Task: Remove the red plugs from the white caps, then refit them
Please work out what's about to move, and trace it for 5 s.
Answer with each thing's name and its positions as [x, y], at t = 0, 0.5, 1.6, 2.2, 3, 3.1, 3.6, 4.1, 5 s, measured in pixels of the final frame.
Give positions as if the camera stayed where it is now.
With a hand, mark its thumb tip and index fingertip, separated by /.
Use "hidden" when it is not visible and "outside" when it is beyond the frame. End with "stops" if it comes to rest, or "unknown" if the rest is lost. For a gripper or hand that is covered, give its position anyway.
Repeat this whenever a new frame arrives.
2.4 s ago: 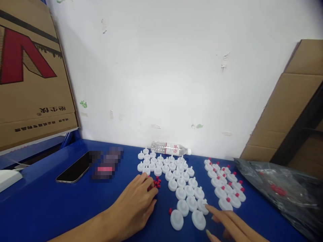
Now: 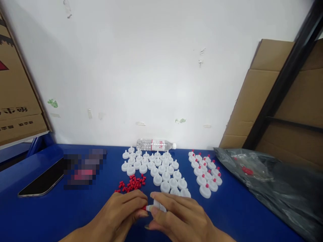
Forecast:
white spouted cap: [158, 207] [189, 164] [187, 173] stops
white spouted cap: [185, 194] [185, 194] [188, 193] [166, 194] [164, 206] [161, 211] [160, 218] [196, 166] hidden
small red plug: [145, 208] [182, 162] [188, 168] stops
small red plug: hidden hidden hidden hidden [150, 207] [150, 212] [149, 217] [189, 164] hidden
left hand: [141, 207]/[151, 215] [141, 193]/[147, 192] [142, 195]/[149, 193] [145, 198]/[153, 195] [148, 210]/[151, 216] [147, 212]/[151, 222] [146, 218]/[151, 226] [141, 192]/[148, 191] [144, 200]/[149, 204]
right hand: [153, 223]/[153, 212] [187, 163]/[186, 161] [189, 190]/[190, 190] [163, 200]/[158, 188] [155, 224]/[153, 211] [157, 219]/[152, 217] [163, 218]/[148, 222] [190, 165]/[193, 165] [172, 204]/[168, 192]

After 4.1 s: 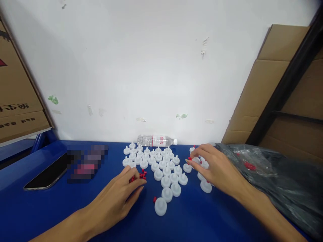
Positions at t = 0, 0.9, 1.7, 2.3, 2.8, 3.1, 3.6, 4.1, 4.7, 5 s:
white spouted cap: [196, 161] hidden [194, 177] stops
white spouted cap: [160, 206] [160, 206] [161, 208] [163, 195] [164, 197] [162, 202] [158, 213] [176, 181] [199, 157] [198, 161]
small red plug: [189, 159] hidden [195, 172] stops
small red plug: hidden hidden hidden hidden hidden [152, 198] [149, 206] [168, 177] [195, 154] [193, 158]
left hand: [141, 186]/[147, 186] [143, 194]/[149, 198] [143, 195]/[148, 198] [143, 193]/[155, 187] [143, 201]/[156, 195] [145, 200]/[156, 190] [139, 212]/[153, 201] [146, 194]/[159, 182] [144, 193]/[153, 180] [144, 196]/[155, 184]
right hand: [190, 160]/[193, 160] [171, 198]/[167, 186] [163, 222]/[160, 199] [164, 204]/[157, 188] [159, 205]/[157, 187] [157, 214]/[157, 189] [151, 228]/[153, 201] [174, 181]/[169, 176] [193, 154]/[191, 155] [192, 159]/[190, 162]

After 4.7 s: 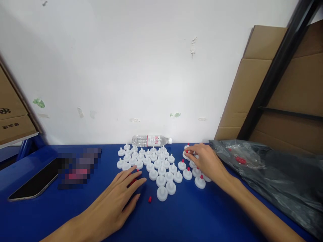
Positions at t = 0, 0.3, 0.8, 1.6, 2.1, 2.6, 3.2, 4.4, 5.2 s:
white spouted cap: [191, 155] [191, 159] [186, 161] [186, 161] [186, 161] [186, 161] [186, 161] [186, 161] hidden
white spouted cap: [171, 188] [171, 188] [171, 188] [173, 184] [169, 178] [158, 198] [157, 200] [193, 153] [191, 164]
small red plug: hidden hidden hidden hidden [143, 188] [144, 193] [145, 200] [186, 152] [188, 160]
left hand: [138, 195]/[148, 181] [138, 197]/[149, 184] [138, 195]/[148, 185] [138, 191]/[148, 189] [138, 191]/[146, 187] [140, 205]/[151, 198] [144, 200]/[150, 203] [140, 199]/[147, 203] [138, 197]/[146, 197]
right hand: [186, 152]/[185, 153] [186, 157]/[184, 160] [189, 151]/[185, 151] [175, 182]/[174, 185] [170, 179]/[163, 177] [155, 202]/[150, 194] [150, 208]/[150, 211] [188, 153]/[187, 152] [191, 162]/[190, 165]

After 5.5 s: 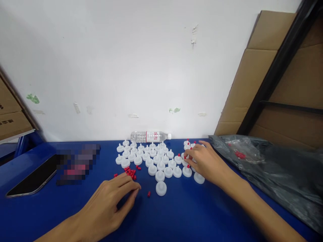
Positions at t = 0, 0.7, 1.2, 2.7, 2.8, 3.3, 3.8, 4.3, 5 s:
white spouted cap: [161, 188] [161, 188] [163, 192] [151, 198] [151, 201] [150, 204] [178, 144] [175, 151] [175, 151]
white spouted cap: [177, 172] [177, 172] [177, 172] [177, 172] [177, 172] [177, 172] [177, 172] [177, 172] [176, 158]
small red plug: hidden hidden hidden [141, 194] [141, 197] [140, 200] [173, 144] [176, 147] [176, 147]
left hand: [134, 190]/[143, 192] [134, 179]/[141, 171] [133, 180]/[138, 180] [139, 196]/[146, 190] [138, 197]/[143, 201] [139, 202]/[141, 213] [147, 200]/[156, 190] [143, 198]/[146, 201] [141, 196]/[143, 198]
right hand: [187, 158]/[187, 160] [165, 181]/[162, 177] [163, 199]/[160, 186] [146, 215]/[147, 188] [145, 216]/[145, 192] [144, 216]/[143, 195] [175, 145]/[174, 144] [177, 144]/[177, 145] [182, 160]/[178, 157]

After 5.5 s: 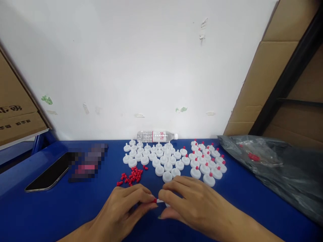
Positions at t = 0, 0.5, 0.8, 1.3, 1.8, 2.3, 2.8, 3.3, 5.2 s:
white spouted cap: [165, 202] [163, 205] [163, 204] [189, 143] [189, 142] [191, 146] [188, 148] [188, 148] hidden
small red plug: [155, 200] [154, 201] [153, 204] [183, 141] hidden hidden hidden [189, 144] hidden
left hand: [153, 203]/[154, 206] [153, 202]/[156, 206] [149, 205]/[154, 216] [144, 193]/[154, 191] [141, 197]/[153, 197] [141, 198]/[154, 197] [140, 199]/[153, 195] [128, 201]/[139, 172] [146, 163]/[153, 163]
right hand: [159, 216]/[162, 201] [156, 215]/[161, 206] [154, 220]/[161, 214] [182, 143]/[183, 143] [187, 138]/[187, 140] [188, 143]/[189, 144] [187, 143]/[187, 145] [192, 134]/[191, 138] [179, 160]/[178, 158]

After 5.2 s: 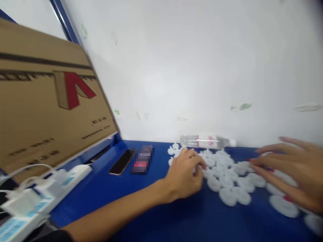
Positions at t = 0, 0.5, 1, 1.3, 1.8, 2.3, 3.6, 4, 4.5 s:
white spouted cap: [242, 196] [242, 196] [244, 194] [244, 174] [231, 198] [228, 203] [285, 167] [270, 181] [263, 186]
small red plug: hidden hidden hidden hidden [215, 189] [215, 195] [269, 158] [262, 175] [257, 176]
left hand: [198, 168]/[207, 170] [196, 177]/[202, 173] [196, 177]/[202, 183] [196, 174]/[209, 172] [214, 188]/[220, 189] [219, 195]/[223, 199] [193, 172]/[201, 171] [197, 178]/[206, 178] [197, 176]/[204, 177]
right hand: [249, 172]/[245, 169] [250, 184]/[247, 185] [246, 190]/[248, 194] [250, 177]/[250, 175] [229, 212]/[223, 189] [230, 212]/[219, 192] [274, 160]/[270, 164] [266, 178]/[267, 182] [260, 180]/[261, 180]

